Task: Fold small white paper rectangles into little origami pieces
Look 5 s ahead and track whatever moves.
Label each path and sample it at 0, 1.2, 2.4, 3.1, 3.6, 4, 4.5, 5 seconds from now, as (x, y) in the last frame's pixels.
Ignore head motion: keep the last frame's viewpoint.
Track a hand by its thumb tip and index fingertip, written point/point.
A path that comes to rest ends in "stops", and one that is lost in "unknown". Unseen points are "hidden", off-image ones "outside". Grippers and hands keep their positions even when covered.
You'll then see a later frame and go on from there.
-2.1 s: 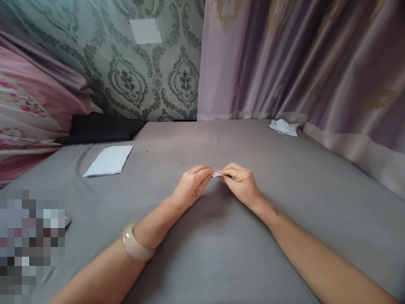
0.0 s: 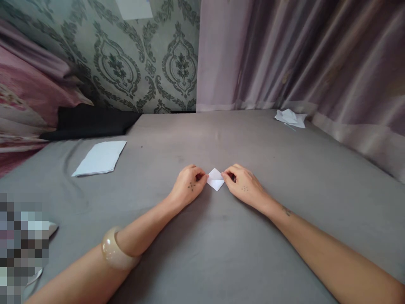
small white folded origami paper: (215, 179) (218, 180) (214, 179) (217, 172) (218, 168) (216, 174) stops
left hand: (207, 175)/(206, 182) (212, 183)/(216, 180) (201, 185)/(203, 189) (202, 175)/(207, 167) (213, 174)/(211, 176) (207, 178)/(209, 177) (207, 182)/(206, 185) (207, 175)/(207, 180)
right hand: (225, 174)/(225, 180) (232, 171)/(224, 169) (219, 175)/(223, 181) (222, 173)/(226, 172) (218, 176)/(217, 174) (226, 175)/(219, 177) (221, 183)/(217, 183) (223, 176)/(222, 182)

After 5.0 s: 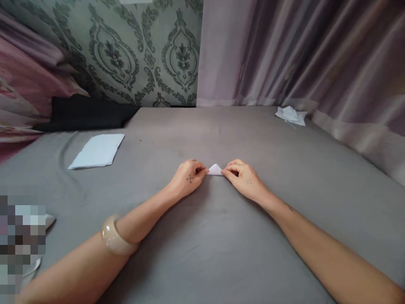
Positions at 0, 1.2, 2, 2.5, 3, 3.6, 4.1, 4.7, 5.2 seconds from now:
small white folded origami paper: (215, 171) (219, 170) (214, 169) (212, 170) (213, 172) (213, 177) (216, 166) (217, 164) (215, 161)
left hand: (208, 170)/(207, 175) (213, 178)/(213, 179) (202, 184)/(204, 184) (199, 182)/(201, 187) (201, 173)/(206, 177) (215, 181)/(213, 174) (216, 172)/(209, 174) (214, 167)/(211, 168) (214, 167)/(210, 164)
right hand: (223, 171)/(222, 177) (227, 171)/(220, 168) (214, 182)/(213, 169) (214, 169)/(217, 174) (216, 169)/(214, 167) (212, 177)/(214, 178) (220, 168)/(217, 167) (230, 164)/(226, 163) (229, 173)/(218, 167)

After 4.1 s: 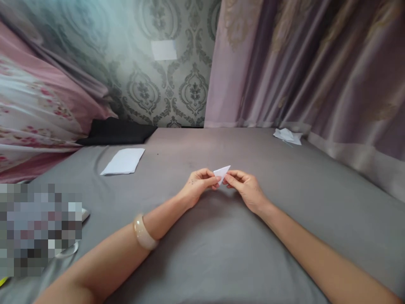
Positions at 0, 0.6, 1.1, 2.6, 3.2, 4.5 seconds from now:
small white folded origami paper: (221, 174) (223, 173) (221, 170) (227, 191) (226, 178) (222, 185)
left hand: (222, 178)/(216, 181) (220, 175)/(218, 176) (220, 175)/(217, 173) (226, 191)/(223, 194) (225, 182)/(222, 177) (225, 177)/(221, 184)
right hand: (225, 175)/(223, 176) (233, 173)/(230, 173) (232, 180)/(223, 175) (232, 189)/(228, 195) (227, 182)/(230, 184) (221, 183)/(219, 194)

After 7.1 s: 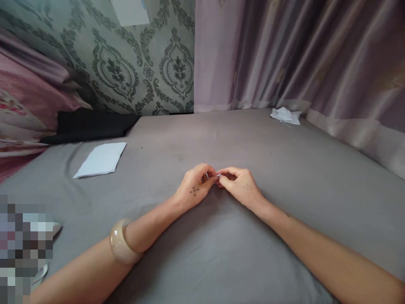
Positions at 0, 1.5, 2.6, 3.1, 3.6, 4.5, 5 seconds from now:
small white folded origami paper: (216, 177) (215, 177) (216, 164) (216, 178) (217, 175) (214, 170) (215, 174)
left hand: (218, 178)/(217, 179) (211, 172)/(211, 172) (203, 158)/(201, 159) (209, 170)/(207, 170) (209, 165)/(207, 164) (212, 165)/(210, 169) (211, 165)/(209, 171)
right hand: (221, 177)/(214, 175) (223, 176)/(219, 172) (230, 163)/(230, 163) (217, 174)/(216, 171) (217, 171)/(212, 177) (214, 168)/(211, 174) (213, 171)/(210, 181)

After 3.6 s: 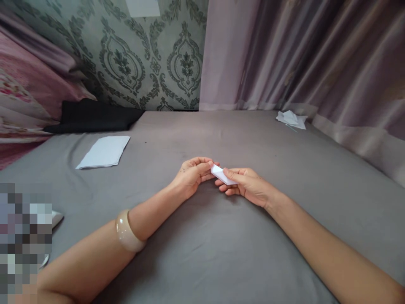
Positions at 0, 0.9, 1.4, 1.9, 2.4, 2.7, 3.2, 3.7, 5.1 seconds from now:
small white folded origami paper: (221, 175) (219, 169) (220, 173) (219, 173) (217, 168) (222, 162) (218, 166) (213, 166) (219, 172)
left hand: (215, 164)/(213, 163) (218, 164)/(215, 169) (217, 164)/(214, 170) (216, 164)/(212, 170) (215, 158)/(210, 170) (223, 165)/(221, 173) (220, 163)/(218, 168) (210, 156)/(209, 164) (217, 166)/(214, 163)
right hand: (223, 170)/(216, 177) (220, 167)/(215, 173) (219, 171)/(215, 180) (217, 175)/(215, 181) (214, 178)/(213, 181) (219, 173)/(217, 178) (215, 176)/(212, 182) (209, 174)/(213, 186) (220, 174)/(220, 186)

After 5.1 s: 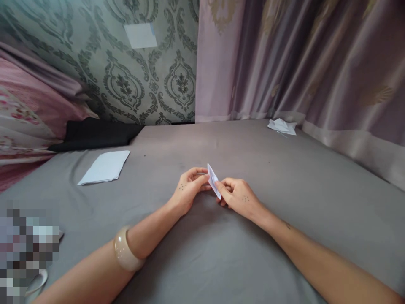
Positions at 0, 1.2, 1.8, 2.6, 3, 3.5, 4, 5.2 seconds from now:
small white folded origami paper: (214, 181) (214, 190) (216, 190) (217, 192) (213, 184) (209, 178) (211, 177) (227, 171)
left hand: (212, 175)/(209, 172) (210, 185)/(208, 188) (216, 184)/(215, 183) (219, 185)/(216, 188) (210, 177)/(210, 178) (204, 173)/(204, 171) (210, 173)/(210, 168) (222, 174)/(225, 176)
right hand: (215, 182)/(216, 194) (217, 186)/(214, 190) (216, 191)/(216, 195) (218, 179)/(213, 183) (214, 180)/(211, 181) (214, 190)/(211, 195) (216, 184)/(218, 190) (229, 179)/(229, 186)

